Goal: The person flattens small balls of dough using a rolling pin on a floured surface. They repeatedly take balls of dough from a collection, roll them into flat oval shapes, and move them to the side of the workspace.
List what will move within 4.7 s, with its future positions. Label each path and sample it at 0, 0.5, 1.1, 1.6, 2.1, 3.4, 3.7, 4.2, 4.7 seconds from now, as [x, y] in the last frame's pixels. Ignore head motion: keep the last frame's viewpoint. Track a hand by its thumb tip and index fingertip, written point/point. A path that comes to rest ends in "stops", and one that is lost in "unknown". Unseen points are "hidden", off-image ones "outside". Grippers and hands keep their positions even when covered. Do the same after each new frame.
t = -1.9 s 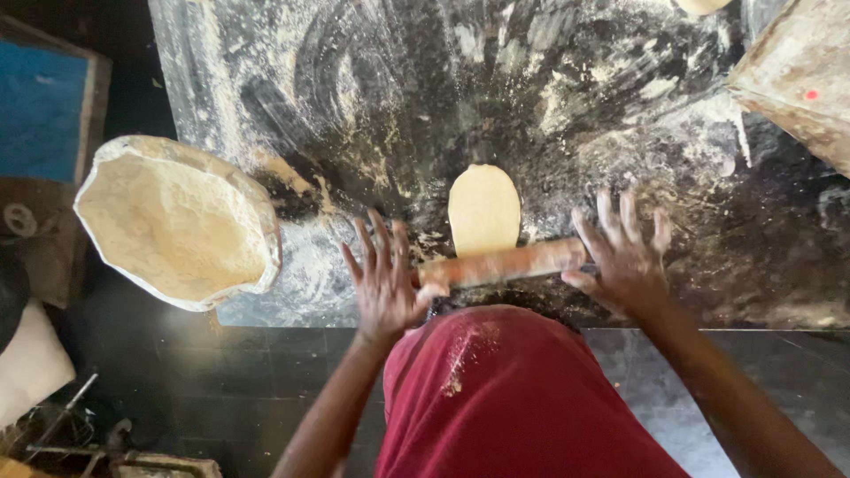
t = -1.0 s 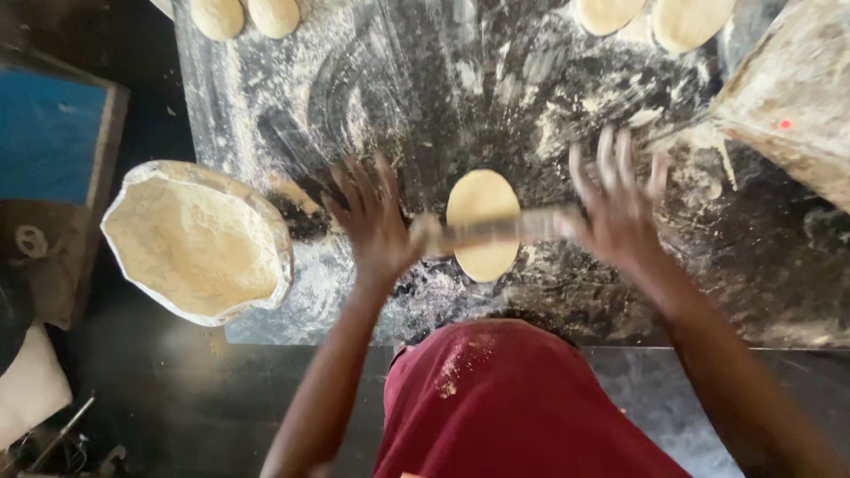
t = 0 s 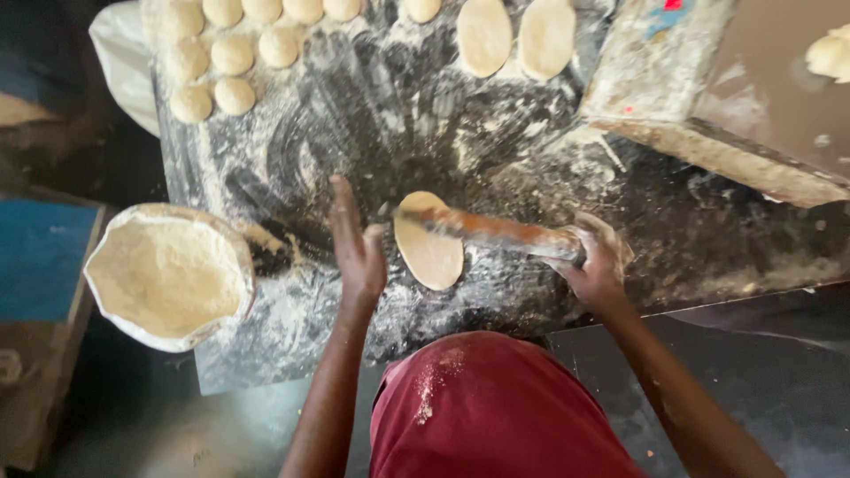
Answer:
wooden rolling pin: [499, 232] [544, 216] [539, 268] [552, 289] [555, 281] [515, 258] [500, 254] stops
flat oval of dough: [429, 240] [434, 255] [456, 105] [482, 147] [485, 145] [496, 134] stops
piece of dough: [235, 96] [235, 96] [235, 96] [235, 96] [235, 96] [214, 175] [160, 268] [184, 279] [177, 281]
left hand: [373, 221]/[333, 182] [427, 234]/[414, 220] [455, 108]/[453, 107] [503, 218]/[491, 166] [525, 210]/[511, 142] [210, 151]/[225, 148] [195, 255]/[161, 246] [198, 272]/[197, 268] [205, 286]/[176, 271]
right hand: [549, 263]/[568, 227] [571, 249]/[601, 211] [537, 286]/[538, 262] [548, 316]/[551, 274] [546, 306]/[552, 267] [509, 285]/[519, 244] [512, 282]/[519, 240] stops

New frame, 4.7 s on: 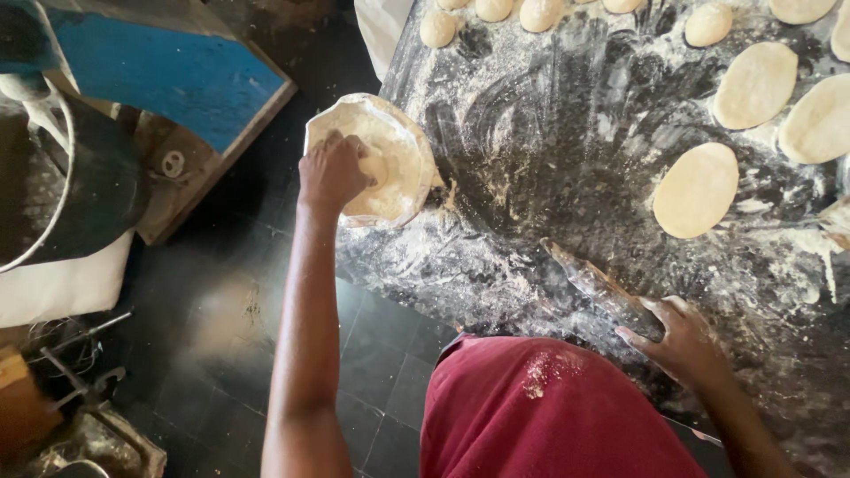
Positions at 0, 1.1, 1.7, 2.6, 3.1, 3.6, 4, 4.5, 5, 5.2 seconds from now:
wooden rolling pin: [619, 304] [629, 307] [650, 316] [661, 308] [653, 269] [608, 275] [612, 242] [607, 271] [593, 318] [618, 295]
piece of dough: [361, 165] [383, 154] [549, 193] [577, 237] [593, 266] [611, 232] stops
left hand: [374, 181]/[362, 156] [391, 172]/[379, 142] [537, 193]/[543, 190] [575, 259]/[573, 195] [578, 318]/[595, 254] [549, 246]/[538, 189] [559, 181]/[529, 137] [552, 224]/[523, 164] [535, 290]/[511, 222] [546, 237]/[510, 185]
right hand: [623, 339]/[649, 300] [636, 344]/[663, 310] [648, 351]/[676, 324] [659, 339]/[687, 312] [654, 311]/[675, 287] [611, 313]/[642, 248] [694, 227]/[722, 197] [680, 261]/[707, 226] [630, 355]/[652, 315] [658, 336]/[688, 315]

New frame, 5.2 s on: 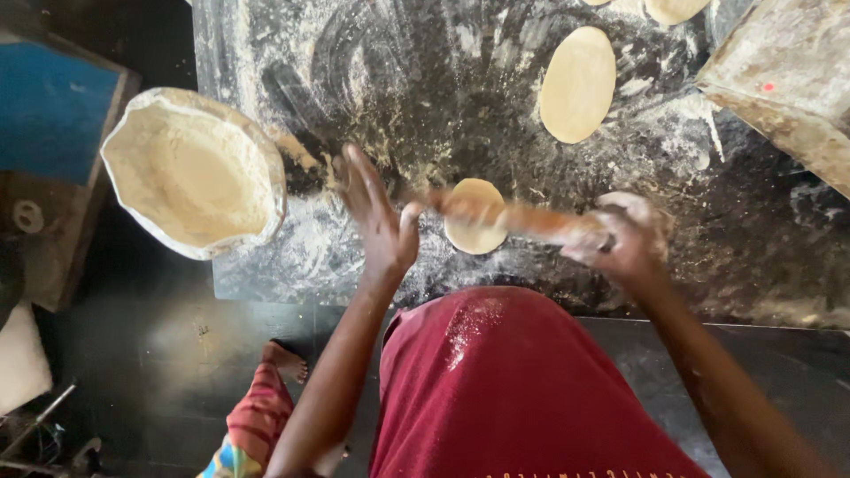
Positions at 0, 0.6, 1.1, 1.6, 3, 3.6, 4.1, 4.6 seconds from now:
wooden rolling pin: [525, 220] [572, 173] [574, 179] [568, 169] [489, 159] [481, 152] [498, 261] [488, 165]
piece of dough: [475, 216] [451, 234] [348, 77] [441, 200] [464, 191] stops
left hand: [420, 204]/[361, 157] [459, 219]/[461, 196] [376, 120]/[378, 94] [494, 258]/[467, 182] [419, 92]/[365, 48] [417, 102]/[360, 53] [439, 281]/[397, 214] [410, 103]/[351, 59]
right hand: [569, 252]/[595, 215] [598, 222]/[632, 201] [598, 221]/[639, 196] [595, 220]/[631, 198] [564, 122]/[607, 61] [553, 108]/[576, 57] [548, 286]/[578, 222] [557, 133]/[592, 81]

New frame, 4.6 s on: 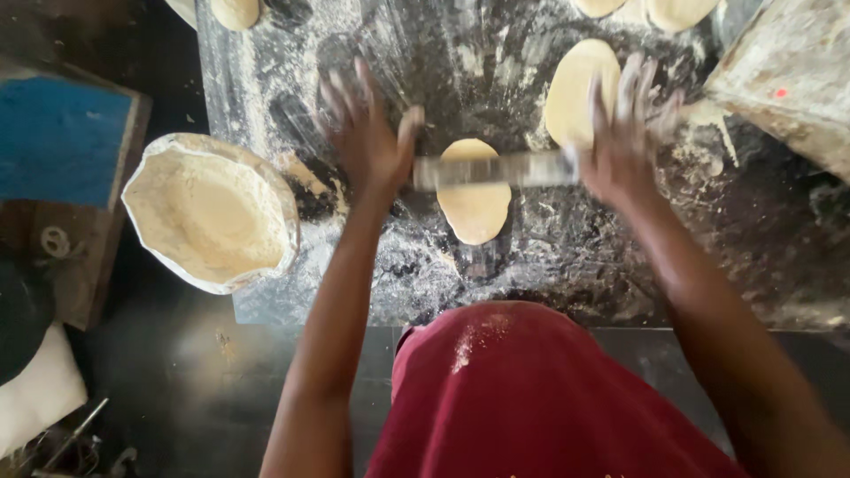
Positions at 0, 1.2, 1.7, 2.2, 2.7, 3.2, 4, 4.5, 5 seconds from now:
wooden rolling pin: [497, 170] [505, 254] [684, 168] [661, 103] [512, 179] [501, 233] [504, 255] [632, 219] [624, 234]
piece of dough: [473, 191] [473, 191] [482, 240] [480, 145] [486, 201] [486, 201] [486, 201] [486, 201] [480, 209]
left hand: [417, 110]/[357, 68] [409, 242]/[370, 186] [471, 213]/[459, 192] [488, 178]/[493, 178] [503, 249]/[475, 197] [454, 257]/[412, 190] [439, 269]/[403, 210] [468, 218]/[431, 169] [435, 219]/[415, 186]
right hand: [567, 136]/[602, 81] [558, 264]/[578, 233] [680, 240]/[726, 220] [657, 207]/[689, 173] [577, 213]/[608, 173] [569, 261]/[585, 204] [562, 266]/[574, 230] [652, 270]/[697, 241] [517, 224]/[512, 185]

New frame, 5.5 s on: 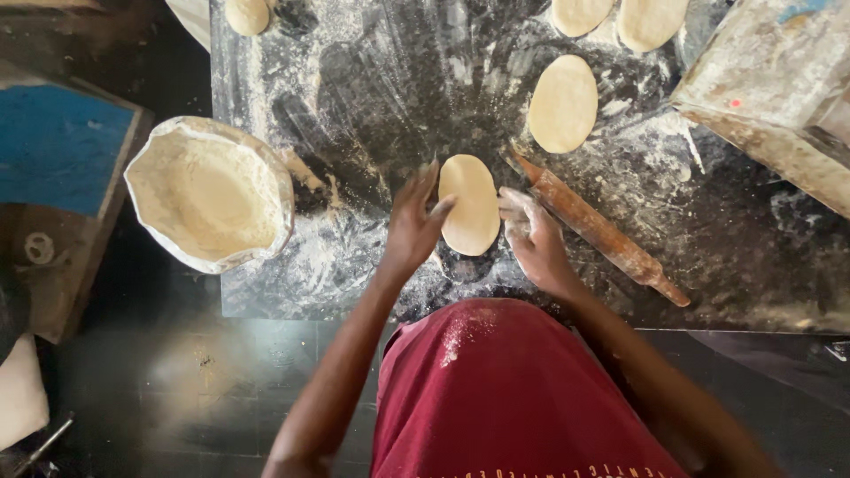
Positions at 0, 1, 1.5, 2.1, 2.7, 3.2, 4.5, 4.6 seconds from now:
wooden rolling pin: [598, 228] [598, 228] [598, 228] [598, 228] [598, 228] [598, 228] [546, 277] [543, 276]
piece of dough: [467, 204] [617, 113] [634, 102] [617, 128] [617, 119] [623, 113] [601, 92] [601, 92]
left hand: [454, 199]/[426, 157] [524, 185]/[530, 143] [496, 226]/[493, 194] [492, 246]/[489, 216] [500, 252]/[500, 222] [505, 254]/[504, 224] outside outside
right hand: [512, 227]/[510, 192] [626, 119]/[629, 82] [590, 181]/[609, 140] [585, 189]/[590, 162] [582, 132]/[611, 92] [574, 134]/[608, 99] [535, 286]/[554, 255] [532, 284]/[551, 252]

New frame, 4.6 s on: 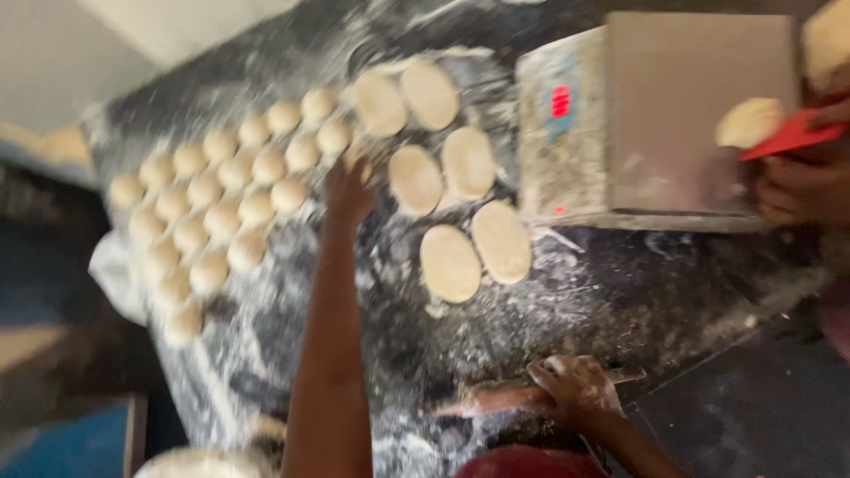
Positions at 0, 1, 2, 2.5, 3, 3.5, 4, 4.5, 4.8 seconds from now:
wooden rolling pin: [531, 396] [378, 395] [266, 443] stops
small dough ball: [356, 162] [247, 440] [225, 475] [314, 437] outside outside [192, 457] [199, 416] [196, 395]
white flour bowl: [206, 470] [206, 470] [206, 470] [206, 470] [206, 470] [206, 470] [227, 453] [219, 370] [212, 379]
left hand: [376, 186]/[362, 155] [206, 427]/[233, 417] [266, 448]/[258, 410] outside/[196, 451] outside outside outside/[216, 463] [181, 409]/[176, 399] [172, 420]/[179, 399]
right hand: [529, 405]/[532, 364] [421, 433]/[414, 394] [312, 466]/[329, 382] [342, 425]/[340, 386] [264, 465]/[248, 430] [283, 445]/[251, 443] [233, 442]/[210, 432] [223, 396]/[231, 396] [224, 378]/[227, 374]

